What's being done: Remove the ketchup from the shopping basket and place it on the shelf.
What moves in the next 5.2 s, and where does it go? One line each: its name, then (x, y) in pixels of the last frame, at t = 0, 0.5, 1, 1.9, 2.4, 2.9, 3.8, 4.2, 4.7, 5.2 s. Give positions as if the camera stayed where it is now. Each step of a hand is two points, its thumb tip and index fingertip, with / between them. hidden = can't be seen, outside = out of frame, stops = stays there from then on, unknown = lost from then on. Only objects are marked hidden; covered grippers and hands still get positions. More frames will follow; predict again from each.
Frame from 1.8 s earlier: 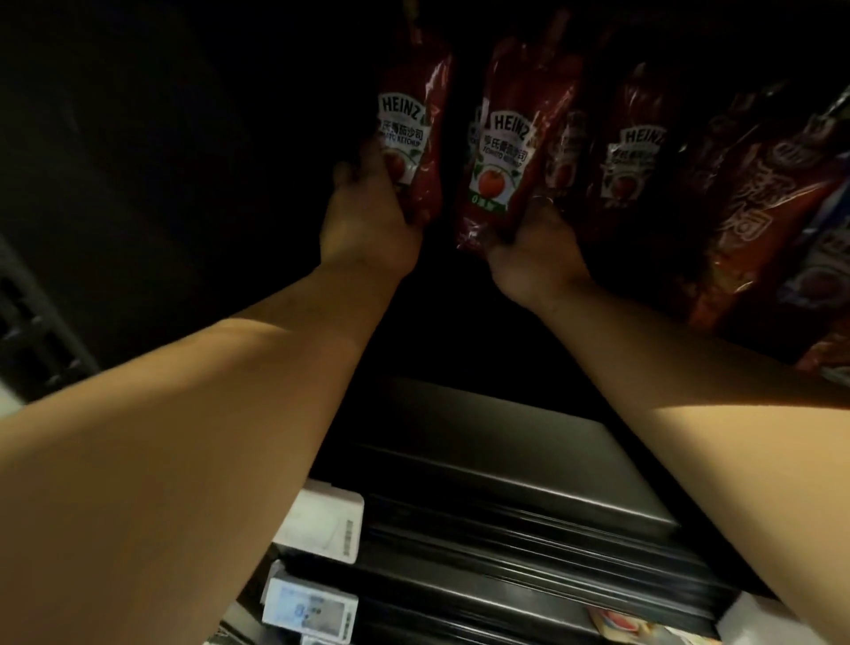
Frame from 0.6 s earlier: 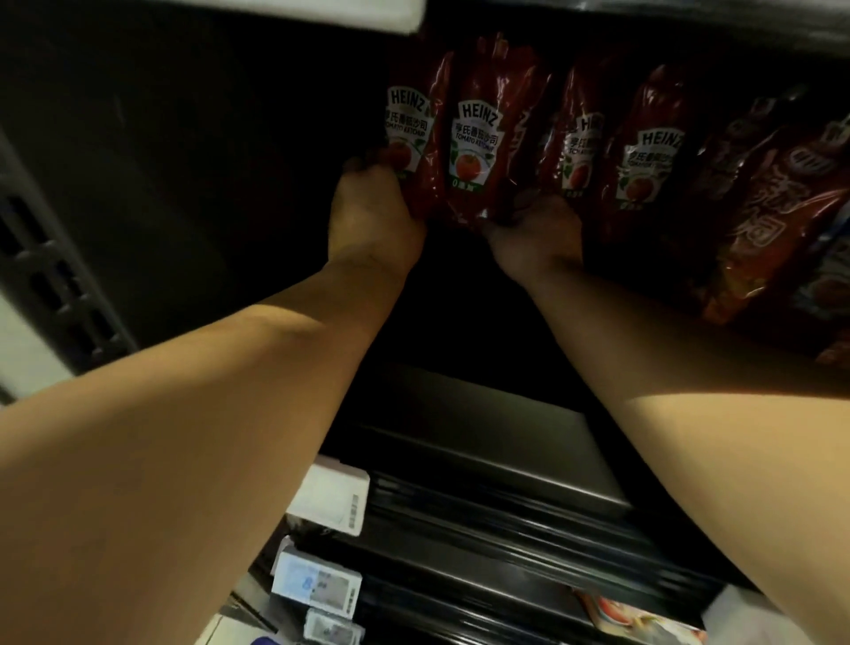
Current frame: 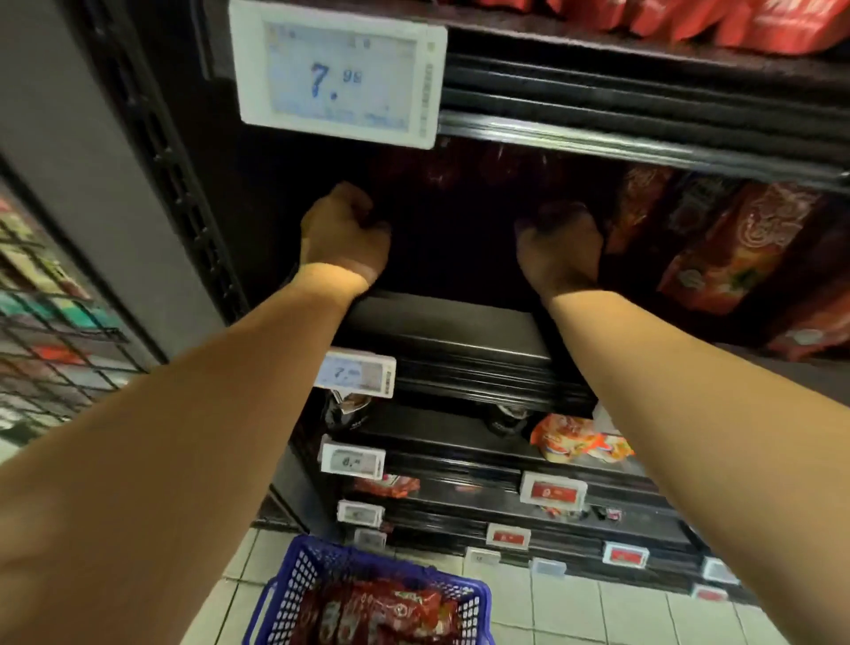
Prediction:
red Heinz ketchup pouch: hidden hidden hidden (351, 632) (351, 632) (351, 632) (351, 632) (357, 627) (359, 626) outside
red Heinz ketchup pouch: hidden hidden hidden (393, 621) (390, 611) (396, 612) outside outside outside outside
left hand: (376, 220)/(365, 203) (364, 281)/(362, 254) (295, 589)/(310, 564) outside unknown
right hand: (528, 216)/(534, 219) (571, 329)/(581, 321) (541, 633)/(535, 629) outside (370, 598)/(367, 599) (391, 594)/(379, 599) outside outside outside outside

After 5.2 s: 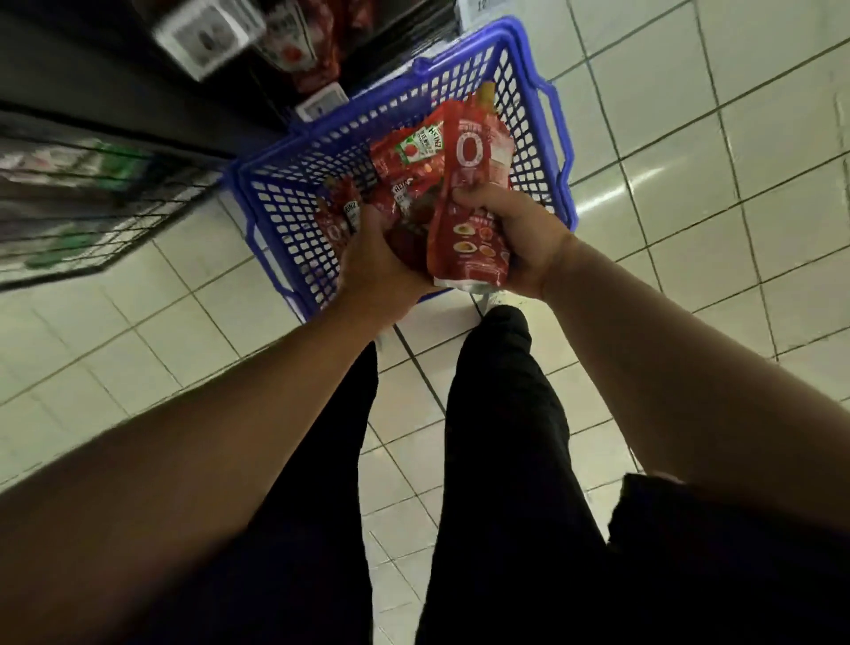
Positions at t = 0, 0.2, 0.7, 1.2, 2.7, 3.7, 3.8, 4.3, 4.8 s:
red Heinz ketchup pouch: (406, 226) (426, 203) hidden hidden hidden hidden hidden hidden hidden
red Heinz ketchup pouch: (471, 197) (562, 136) hidden hidden hidden hidden hidden hidden hidden
left hand: (459, 270)/(400, 216) (503, 292)/(399, 226) unknown
right hand: (453, 206)/(447, 195) (516, 186)/(477, 163) unknown

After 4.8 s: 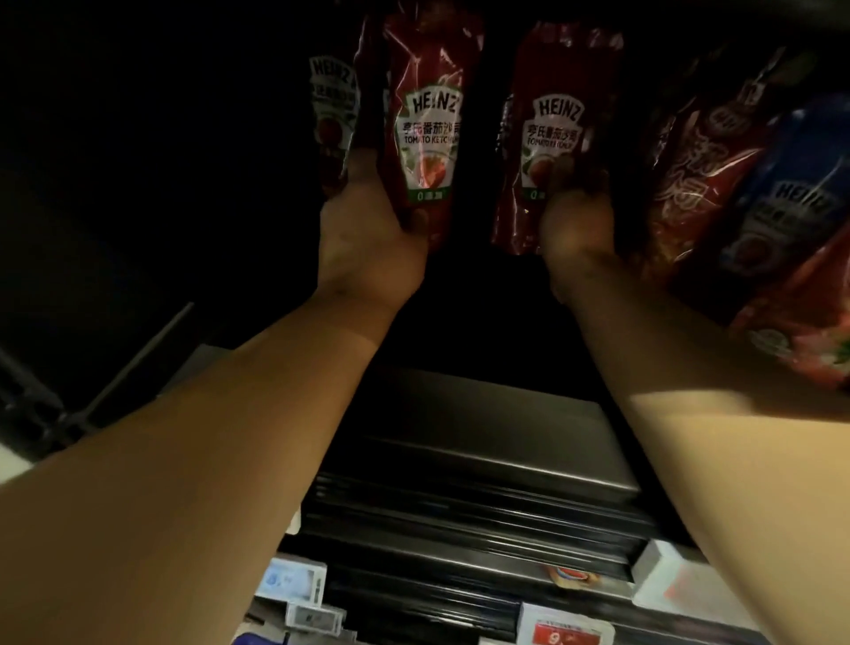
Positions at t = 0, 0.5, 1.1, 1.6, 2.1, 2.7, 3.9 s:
red Heinz ketchup pouch: (429, 133) (479, 135) (498, 119) (501, 120) (501, 120) (501, 120) hidden
red Heinz ketchup pouch: (555, 140) (571, 140) (575, 134) (590, 128) (590, 128) (590, 128) hidden
left hand: (429, 203)/(383, 153) (450, 192)/(432, 143) (451, 155)/(459, 145) (465, 183)/(326, 129) (463, 190)/(333, 128) (364, 237)/(357, 219) outside
right hand: (555, 176)/(562, 168) (571, 192)/(567, 185) (532, 175)/(623, 148) (504, 193)/(617, 151) (490, 202)/(611, 151) (522, 236)/(588, 192) outside

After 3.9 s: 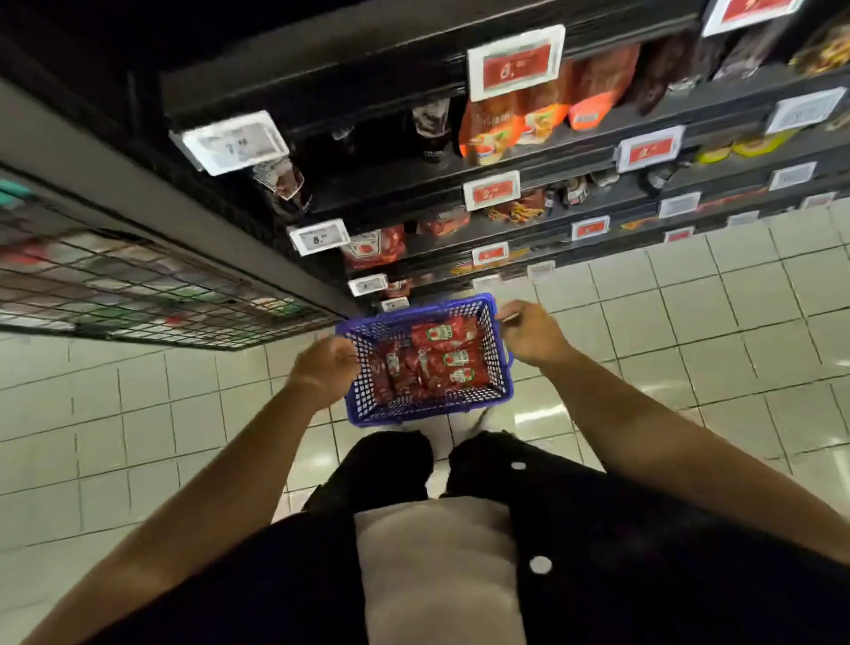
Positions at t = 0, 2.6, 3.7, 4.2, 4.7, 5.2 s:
red Heinz ketchup pouch: hidden (395, 362) (423, 287) (289, 247) (250, 219) outside
red Heinz ketchup pouch: (461, 375) (448, 363) (482, 296) (351, 245) (314, 128) (434, 50)
left hand: (355, 354)/(354, 359) (396, 374)/(392, 363) (390, 257)/(359, 210) (286, 233)/(312, 224) (263, 194)/(255, 163) outside
right hand: (499, 331)/(494, 329) (442, 358)/(448, 360) (471, 291)/(457, 299) (338, 218)/(331, 232) (313, 93)/(329, 111) (406, 72)/(402, 57)

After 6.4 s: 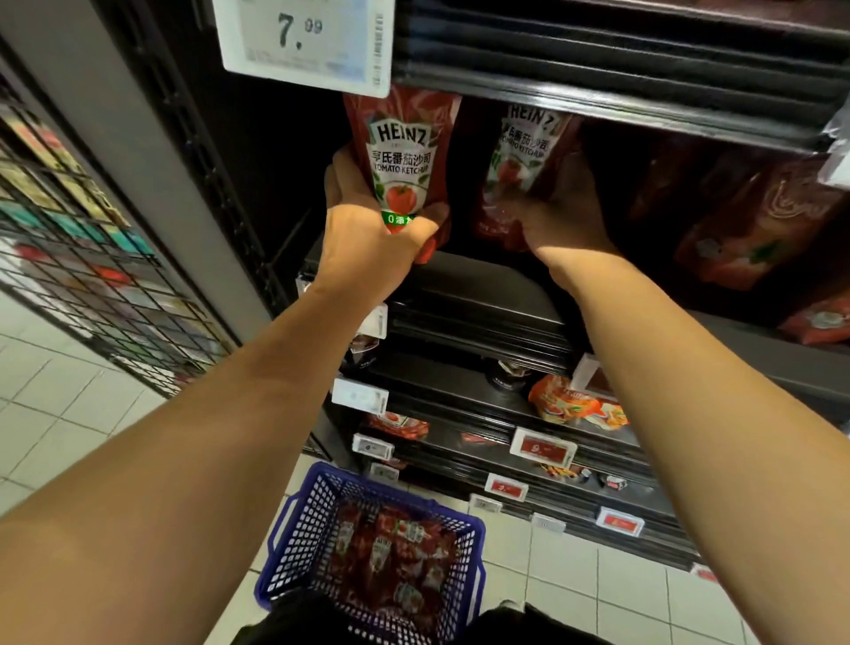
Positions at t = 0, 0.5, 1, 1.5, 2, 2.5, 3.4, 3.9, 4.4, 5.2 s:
red Heinz ketchup pouch: (401, 162) (379, 155) (383, 168) (383, 168) (383, 168) (383, 168) (384, 155) (379, 113) (409, 83) (406, 85)
red Heinz ketchup pouch: (523, 162) (516, 167) (535, 284) (526, 267) (525, 267) (535, 247) (545, 171) (535, 140) (526, 116) (467, 82)
left hand: (437, 214)/(374, 165) (406, 206)/(324, 157) (503, 296)/(503, 260) (510, 297)/(515, 260) (496, 313)/(505, 263) (530, 322)/(522, 259) (424, 226)/(334, 139) (416, 174)/(348, 107) (425, 135)/(371, 69) (420, 135)/(387, 108)
right hand: (490, 188)/(522, 155) (487, 203)/(512, 180) (530, 252)/(511, 283) (518, 304)/(528, 260) (550, 321)/(557, 274) (528, 260)/(518, 266) (513, 206)/(558, 155) (508, 186)/(554, 136) (499, 154)/(535, 119) (454, 135)/(483, 108)

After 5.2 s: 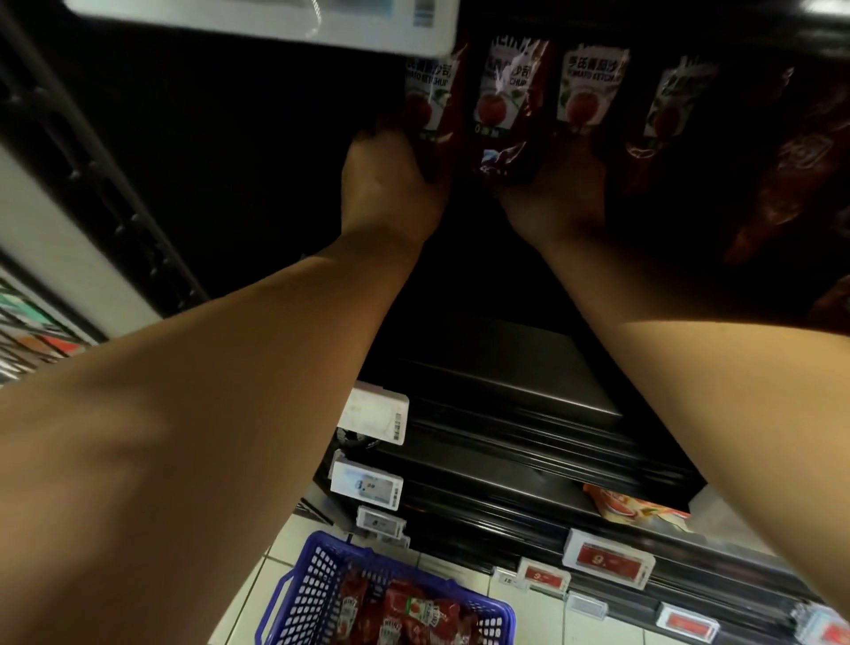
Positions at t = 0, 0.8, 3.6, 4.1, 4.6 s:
red Heinz ketchup pouch: (422, 610) (422, 610) (428, 633) outside outside
left hand: (445, 161)/(403, 129) (402, 197)/(393, 168) (421, 621)/(412, 624) outside outside
right hand: (488, 160)/(522, 128) (530, 204)/(551, 187) outside outside outside

